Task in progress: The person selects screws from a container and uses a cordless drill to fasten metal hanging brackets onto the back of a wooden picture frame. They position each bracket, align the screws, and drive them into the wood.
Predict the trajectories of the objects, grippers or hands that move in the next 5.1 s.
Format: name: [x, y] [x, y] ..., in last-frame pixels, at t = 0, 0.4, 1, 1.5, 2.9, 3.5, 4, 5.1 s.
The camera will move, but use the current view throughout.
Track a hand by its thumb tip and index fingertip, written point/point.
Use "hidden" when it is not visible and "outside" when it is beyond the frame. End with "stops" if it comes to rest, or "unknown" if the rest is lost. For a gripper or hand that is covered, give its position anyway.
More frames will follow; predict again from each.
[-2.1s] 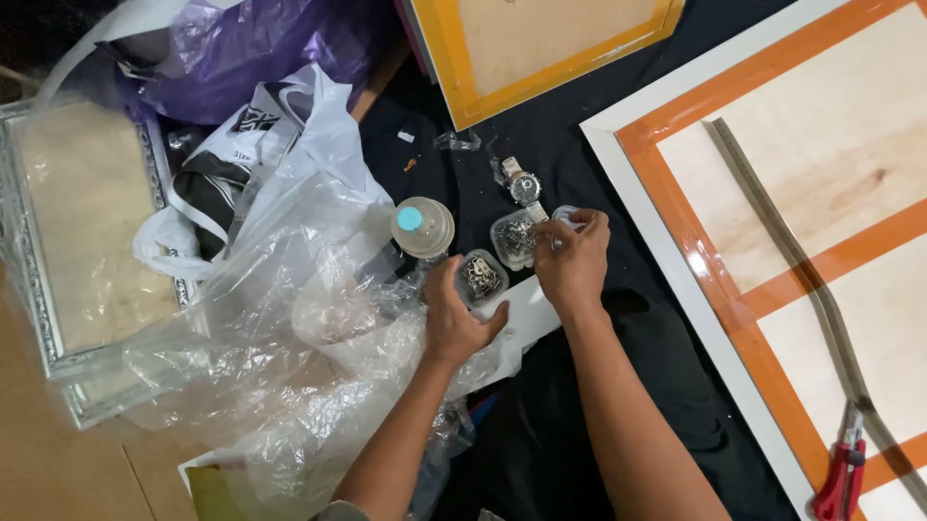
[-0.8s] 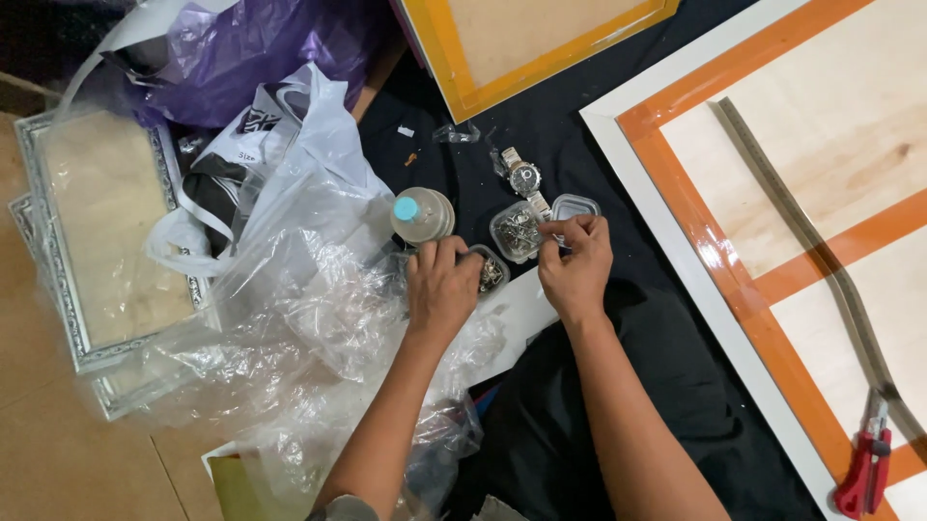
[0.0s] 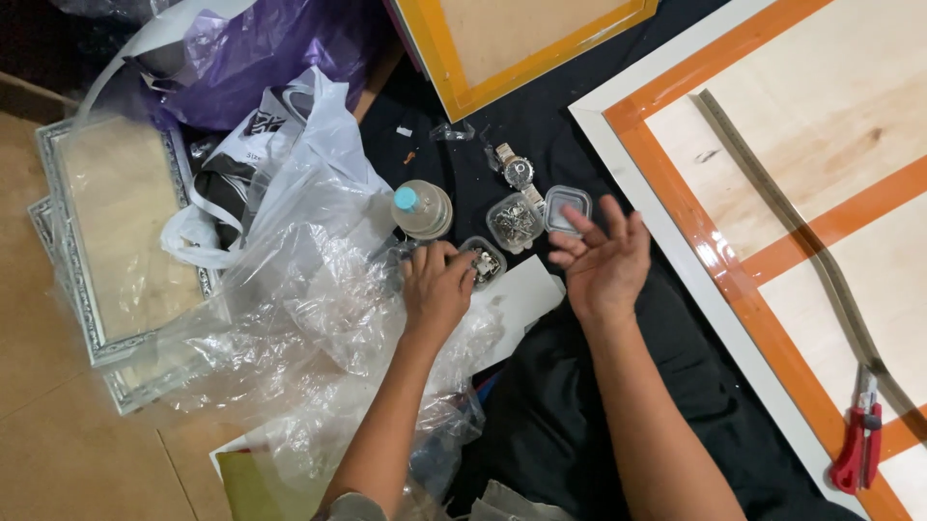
metal D-ring hanging bracket: hidden hidden [490, 250] [722, 165] stops
left hand: [470, 272]/[470, 260] [475, 274]/[472, 266] [488, 259]/[475, 239] [474, 266]/[476, 256] [531, 228]/[527, 225] [539, 216]/[539, 215] [538, 206]/[539, 211] [511, 210]/[507, 215]
right hand: [635, 216]/[601, 201] [544, 235]/[533, 227] [506, 264]/[507, 243] [566, 231]/[564, 216] [573, 235]/[568, 212] [547, 222]/[541, 216] [550, 211]/[542, 206] [681, 193]/[703, 178]

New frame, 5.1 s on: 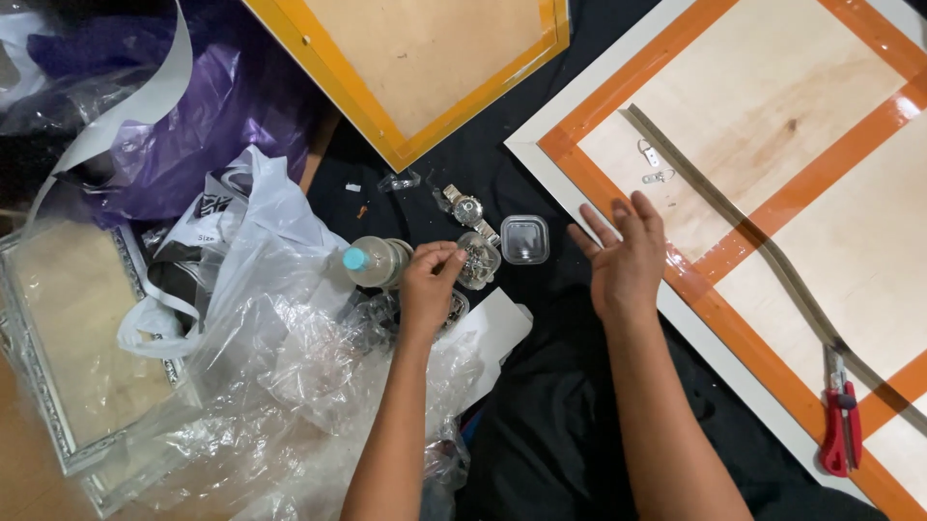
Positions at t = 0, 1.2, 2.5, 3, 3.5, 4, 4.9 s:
small clear plastic tub of hardware: [455, 305] [455, 305] [455, 305] [455, 305] hidden hidden [435, 309]
left hand: [465, 251]/[463, 255] [486, 257]/[482, 256] [504, 237]/[504, 241] [456, 257]/[453, 246] [480, 260]/[470, 245] [482, 257]/[478, 252] [454, 330]/[413, 302]
right hand: [618, 214]/[640, 193] [545, 233]/[534, 218] [507, 247]/[505, 229] [634, 222]/[666, 229] [611, 215]/[634, 206] [550, 230]/[539, 218] [464, 342]/[448, 310]

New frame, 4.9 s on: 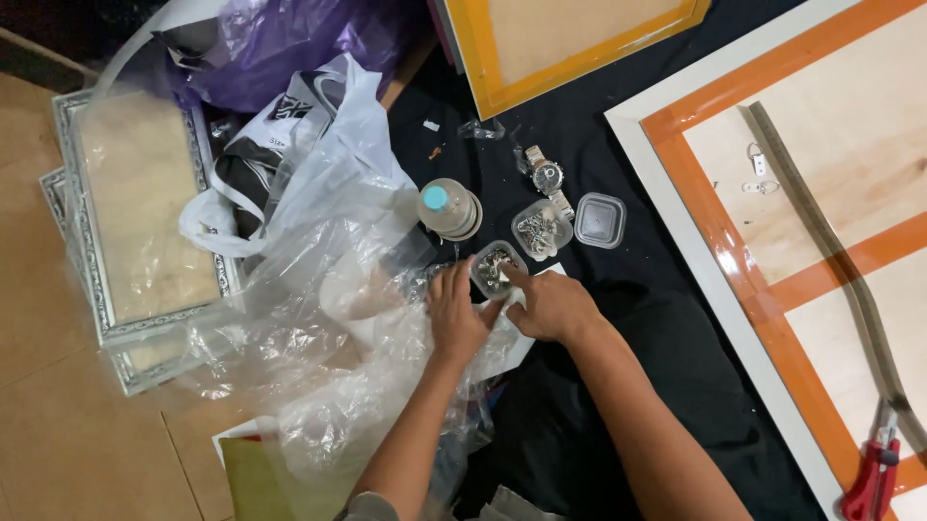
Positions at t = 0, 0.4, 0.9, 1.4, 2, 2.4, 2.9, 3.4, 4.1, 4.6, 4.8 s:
small clear plastic tub of hardware: [497, 269] [501, 275] [497, 280] [517, 271] [513, 270] [519, 274] [528, 273] [534, 275] [526, 266] [534, 272] [537, 272]
left hand: [507, 294]/[472, 257] [502, 294]/[480, 262] [498, 300]/[479, 265] [512, 294]/[500, 266] [513, 281]/[490, 257] [513, 290]/[499, 264] [528, 290]/[518, 265] [501, 291]/[527, 266] [514, 282]/[504, 255] [533, 290]/[525, 265] [521, 288]/[526, 266]
right hand: [516, 309]/[502, 273] [519, 298]/[509, 292] [525, 287]/[505, 264] [514, 279]/[532, 286] [533, 272]/[537, 268] [531, 273]/[522, 262] [525, 276]/[525, 271] [530, 272]/[531, 273] [546, 267]/[540, 260] [535, 273]/[536, 278] [533, 274]/[537, 276]

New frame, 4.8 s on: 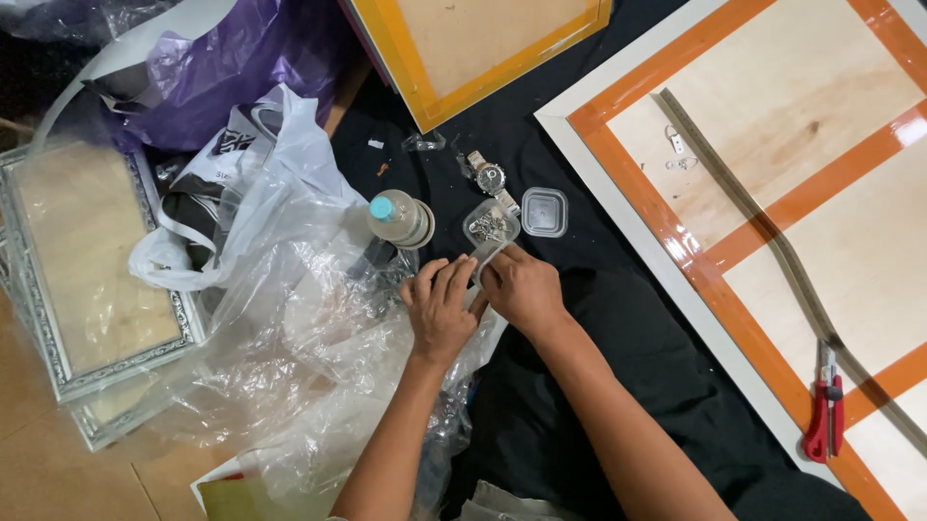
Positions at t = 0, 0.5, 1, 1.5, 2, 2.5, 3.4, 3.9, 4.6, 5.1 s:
small clear plastic tub of hardware: [485, 262] [475, 262] [472, 268] [474, 272] [477, 269] [486, 265] [461, 252] stops
left hand: [475, 280]/[476, 258] [474, 283]/[450, 257] [467, 287]/[445, 260] [475, 290]/[453, 261] [472, 286]/[454, 258] [485, 285]/[474, 262] [477, 261]/[430, 223] [705, 152]/[684, 123] [698, 197]/[680, 200] [772, 210]/[757, 213]
right hand: [487, 267]/[491, 269] [503, 254]/[495, 252] [503, 253]/[500, 255] [497, 257]/[485, 253] [495, 266]/[488, 255] [487, 271]/[485, 267] [711, 210]/[698, 210] [744, 256]/[753, 240] [730, 182]/[726, 181] [779, 238]/[784, 230]

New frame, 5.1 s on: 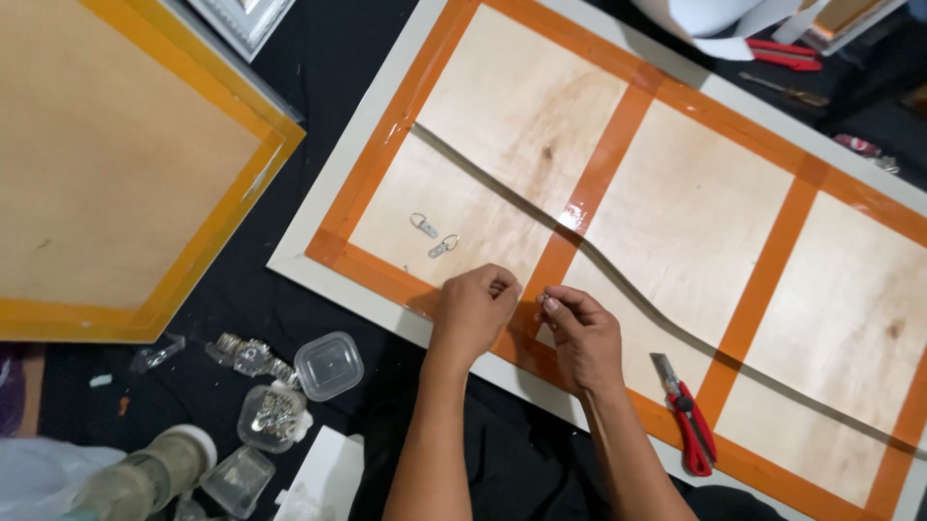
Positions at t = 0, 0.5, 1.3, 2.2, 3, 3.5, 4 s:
metal D-ring hanging bracket: [442, 246] [442, 246] [442, 246] [455, 240] [462, 247] [534, 349] [463, 343]
small metal screw: [542, 300] [601, 320] [589, 313] [537, 267] stops
left hand: [518, 291]/[513, 289] [611, 332]/[614, 321] [603, 331]/[602, 313] [379, 257]/[357, 241] [422, 274]/[430, 248] [532, 353]/[530, 341] [464, 338]/[457, 333]
right hand: [546, 304]/[549, 291] [622, 331]/[619, 315] [605, 322]/[603, 312] [435, 253]/[457, 232] [461, 258]/[471, 256] [538, 370]/[540, 346] [515, 412]/[507, 402]

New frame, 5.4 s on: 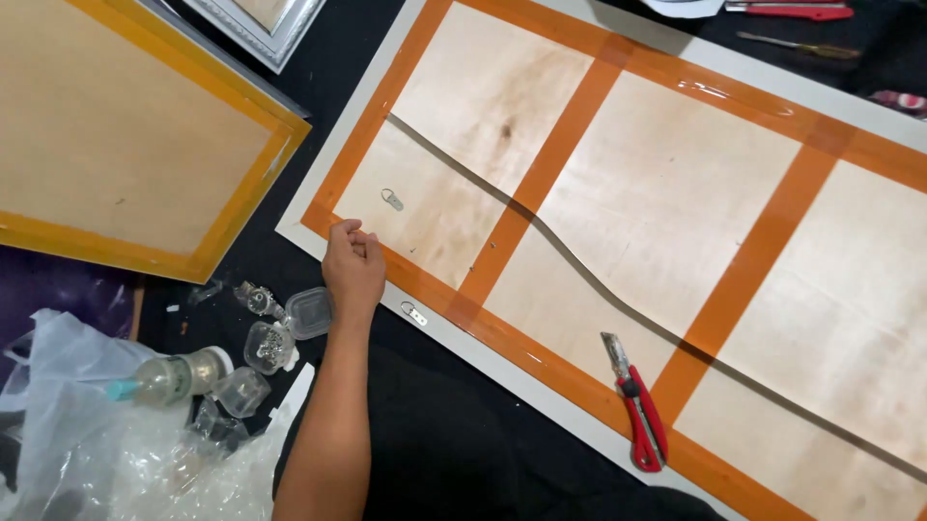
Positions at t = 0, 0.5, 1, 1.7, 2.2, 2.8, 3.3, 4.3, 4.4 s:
black cordless drill: hidden hidden hidden [596, 484] [589, 485] [586, 477] [552, 504] [422, 513] [411, 506]
small metal screw: [491, 246] [491, 246] [497, 292] [507, 377] [503, 380] [501, 381] [484, 386] hidden hidden
left hand: [365, 240]/[357, 226] [371, 241]/[363, 226] [468, 278]/[467, 271] [471, 382]/[491, 374] [479, 391]/[496, 386] [482, 388]/[494, 386] [465, 384]/[471, 397] [448, 407]/[443, 423] [437, 398]/[435, 414]

